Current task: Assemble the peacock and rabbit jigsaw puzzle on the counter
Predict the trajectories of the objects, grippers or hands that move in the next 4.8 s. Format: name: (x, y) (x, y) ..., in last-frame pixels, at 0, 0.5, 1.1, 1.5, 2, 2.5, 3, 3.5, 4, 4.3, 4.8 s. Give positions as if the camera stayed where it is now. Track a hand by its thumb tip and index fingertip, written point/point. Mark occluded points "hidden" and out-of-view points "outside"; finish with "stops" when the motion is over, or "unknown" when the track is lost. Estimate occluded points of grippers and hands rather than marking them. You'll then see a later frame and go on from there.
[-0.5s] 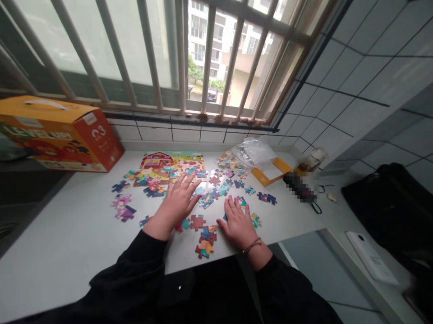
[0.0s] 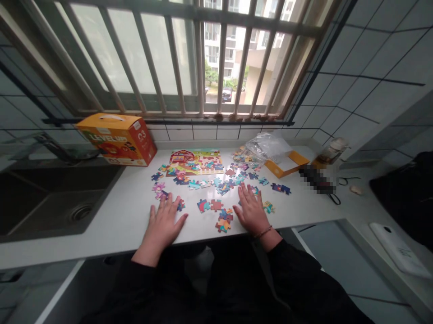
pink puzzle piece with feather spots: (158, 188) (158, 188) (158, 188) (157, 189) (163, 190) (175, 200) stops
purple puzzle piece with navy edge: (162, 195) (162, 195) (162, 195) (163, 197) (166, 201) (174, 211) stops
blue, green and brown puzzle piece: (180, 204) (177, 206) (177, 206) (177, 206) (190, 197) (203, 194) stops
orange, teal and brown puzzle piece: (223, 225) (225, 214) (224, 211) (224, 209) stops
navy, red and orange puzzle piece: (226, 214) (223, 209) (233, 209) (240, 209) stops
brown puzzle piece: (216, 205) (214, 205) (222, 201) (227, 198) (234, 195) stops
teal puzzle piece with red curve: (204, 205) (202, 207) (216, 198) (217, 197) stops
left hand: (183, 214)/(179, 199) (197, 221)/(200, 205) (155, 202)/(145, 192) (160, 202)/(158, 188) (161, 206)/(168, 193) (165, 215)/(173, 203) (161, 214)/(167, 200) (160, 213)/(162, 192) (162, 209)/(165, 195) (164, 210)/(166, 199) (169, 214)/(174, 202)
right hand: (233, 209)/(236, 191) (196, 235)/(203, 209) (215, 213)/(217, 199) (206, 217)/(208, 199) (186, 221)/(186, 205) (191, 221)/(186, 210) (188, 248)/(175, 238) (200, 234)/(191, 233) (204, 240)/(191, 241) (204, 238)/(193, 236) (197, 244)/(197, 220)

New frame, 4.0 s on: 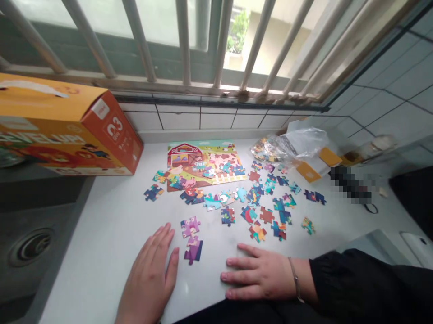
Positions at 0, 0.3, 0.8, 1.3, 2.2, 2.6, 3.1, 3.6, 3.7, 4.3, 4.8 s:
pink puzzle piece with feather spots: (190, 228) (190, 228) (190, 228) (190, 228) (190, 228) (204, 230) (210, 243) stops
purple puzzle piece with navy edge: (194, 250) (194, 250) (194, 250) (194, 250) (194, 250) (212, 261) (260, 236) (265, 238) stops
navy puzzle piece with red figure: (191, 195) (191, 195) (191, 195) (191, 195) (191, 195) (191, 195) (180, 195) (177, 199) (178, 200) (178, 205) (178, 205)
left hand: (176, 254)/(177, 231) (178, 253)/(177, 231) (187, 257)/(189, 233) (189, 260)/(192, 238) (191, 270)/(194, 253) (198, 258)/(207, 243) (185, 217)/(182, 201) (183, 219)/(180, 205) (184, 221)/(180, 206) (201, 244)/(197, 227) (199, 244)/(197, 227)
right hand: (247, 295)/(231, 301) (246, 292)/(231, 293) (240, 303)/(232, 264) (247, 275)/(241, 268) (240, 277)/(227, 268) (219, 298)/(209, 274) (265, 248)/(259, 247) (290, 171)/(288, 172) (285, 170)/(285, 172) (280, 173)/(286, 173) unknown

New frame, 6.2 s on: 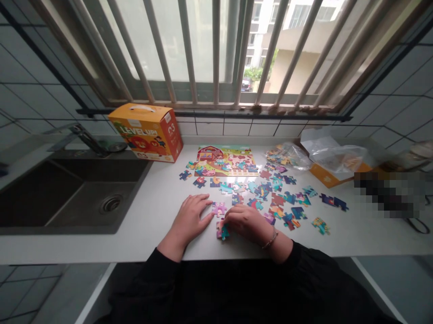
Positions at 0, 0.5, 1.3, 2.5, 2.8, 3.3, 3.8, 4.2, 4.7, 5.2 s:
pink puzzle piece with feather spots: (219, 209) (219, 209) (219, 209) (221, 213) (222, 213) (223, 212) (224, 220) (224, 220) (224, 222) (225, 216)
teal and peach peacock puzzle piece: (222, 230) (222, 227) (223, 228) (231, 213) (231, 212) (234, 212) (230, 212) (232, 213) (233, 218) (229, 227)
left hand: (211, 213)/(213, 205) (211, 216)/(211, 212) (212, 216)/(217, 203) (215, 220)/(219, 215) (216, 220)/(219, 215) (216, 219)/(218, 212) (221, 228)/(222, 216) (223, 230)/(222, 214) (219, 227)/(223, 220) (217, 221)/(223, 214)
right hand: (226, 222)/(224, 226) (228, 228)/(224, 221) (226, 239)/(228, 222) (238, 219)/(230, 216) (238, 217)/(229, 216) (237, 217)/(231, 205) (234, 219)/(231, 203) (232, 222)/(233, 205) (239, 225)/(233, 214) (233, 233)/(232, 224)

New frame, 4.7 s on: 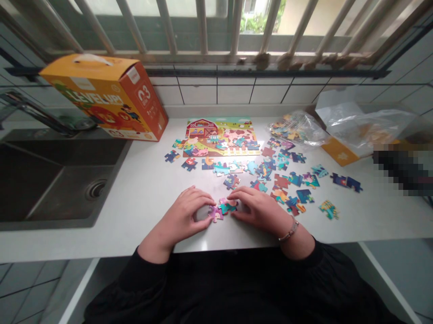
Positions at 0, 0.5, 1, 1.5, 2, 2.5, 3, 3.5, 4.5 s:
pink puzzle piece with feather spots: (216, 213) (217, 206) (217, 207) (216, 207) (216, 208) (217, 207) stops
teal and peach peacock puzzle piece: (228, 206) (223, 216) (219, 223) (219, 224) (219, 225) (218, 225) (218, 225) (218, 225) (224, 220)
left hand: (212, 216)/(216, 209) (209, 211)/(215, 203) (211, 213)/(214, 211) (211, 217)/(214, 217) (213, 220)/(212, 221) (210, 213)/(213, 214) (212, 213)/(212, 213) (213, 214)/(212, 214) (219, 232)/(226, 221)
right hand: (234, 213)/(228, 202) (228, 223)/(226, 213) (222, 234)/(223, 220) (222, 233)/(222, 225) (224, 233)/(225, 221) (224, 231)/(224, 222) (224, 232)/(223, 220) (224, 233)/(222, 219) (301, 180)/(297, 176)

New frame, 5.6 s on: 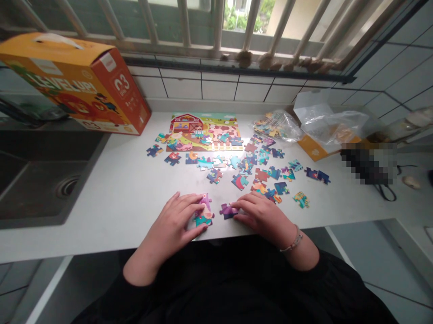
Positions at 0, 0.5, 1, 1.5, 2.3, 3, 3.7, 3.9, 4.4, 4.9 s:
purple puzzle piece with navy edge: (229, 211) (222, 210) (222, 215) (217, 217) (217, 213) (223, 218) stops
purple spotted corner puzzle piece: (269, 141) (269, 141) (269, 141) (269, 141) (269, 141) (269, 141) (269, 141) (269, 141) (268, 139) (279, 137)
left hand: (203, 225)/(205, 210) (204, 225)/(205, 211) (204, 226)/(205, 211) (203, 225)/(205, 211) (202, 223)/(208, 211) (214, 225)/(223, 220) (214, 224)/(222, 221) (213, 224)/(222, 220) (212, 225)/(221, 222) (213, 224)/(217, 212)
right hand: (236, 215)/(233, 208) (230, 214)/(226, 208) (220, 220)/(222, 209) (222, 224)/(214, 214) (218, 224)/(215, 218) (287, 175)/(283, 167) (287, 176)/(282, 169) (284, 166)/(279, 162) (267, 141)/(270, 141) (276, 142)/(277, 137)

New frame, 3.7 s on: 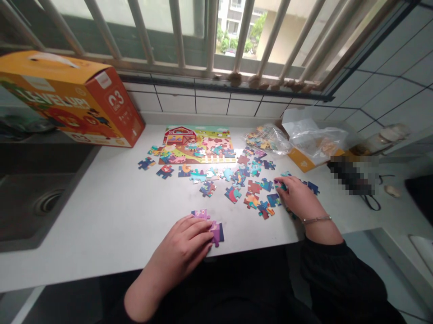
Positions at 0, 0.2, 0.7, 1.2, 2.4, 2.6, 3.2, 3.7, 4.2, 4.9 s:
purple spotted corner puzzle piece: (260, 154) (260, 154) (260, 152) (270, 150) (214, 217) stops
teal, pink and navy puzzle piece: (279, 186) (279, 186) (279, 186) (279, 186) (279, 186) (279, 186) (279, 186) (280, 184) (281, 184) (247, 210)
left hand: (207, 242)/(216, 239) (206, 241)/(216, 237) (206, 243)/(215, 239) (206, 242)/(210, 228) (209, 242)/(211, 228) (209, 242)/(212, 226) (209, 241)/(212, 226) (206, 242)/(206, 238) (201, 242)/(199, 247) (210, 243)/(210, 237)
right hand: (279, 188)/(275, 182) (276, 178)/(272, 174) (259, 154)/(262, 154) (267, 155)/(269, 150) (212, 215)/(210, 211) (212, 214)/(210, 214) (252, 202)/(248, 198) (282, 190)/(281, 179) (282, 191)/(281, 181) (249, 210)/(247, 196)

